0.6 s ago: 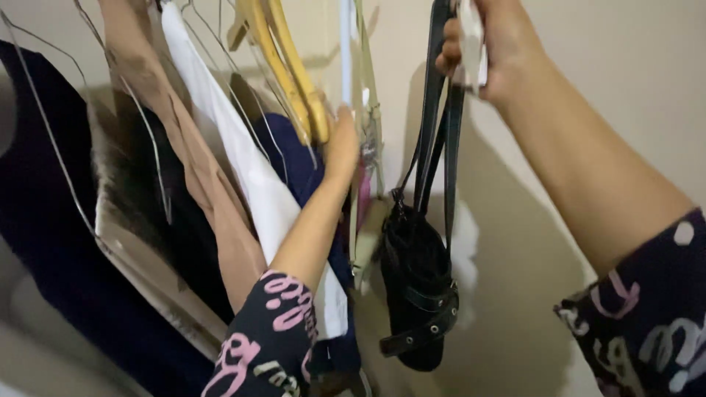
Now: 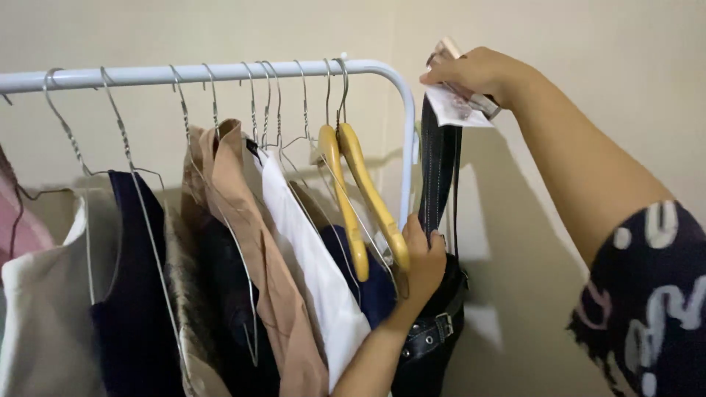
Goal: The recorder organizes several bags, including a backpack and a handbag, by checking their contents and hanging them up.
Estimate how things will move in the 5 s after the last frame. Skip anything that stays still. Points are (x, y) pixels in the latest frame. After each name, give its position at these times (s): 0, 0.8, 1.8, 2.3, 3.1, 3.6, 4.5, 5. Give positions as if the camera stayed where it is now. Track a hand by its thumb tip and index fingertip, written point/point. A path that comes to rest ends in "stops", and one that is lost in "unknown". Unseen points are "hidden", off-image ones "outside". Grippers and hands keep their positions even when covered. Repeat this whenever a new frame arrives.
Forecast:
black handbag with buckle: (432, 325) (419, 340) (460, 296) (459, 287) hidden hidden hidden hidden
small white plastic packet: (456, 107) (441, 134) (470, 198) (491, 180) outside hidden hidden hidden
mauve lip gloss with gold cap: (466, 73) (448, 82) (484, 154) (527, 130) hidden hidden hidden hidden
pink lip gloss with silver cap: hidden (435, 87) (474, 160) (511, 140) hidden hidden hidden hidden
left hand: (437, 232)/(418, 212) (425, 248)/(421, 251) (426, 214)/(415, 205) (476, 168)/(490, 173) outside unknown
right hand: (428, 86)/(448, 93) (416, 93)/(442, 83) (456, 158)/(459, 155) (497, 130)/(507, 131) unknown

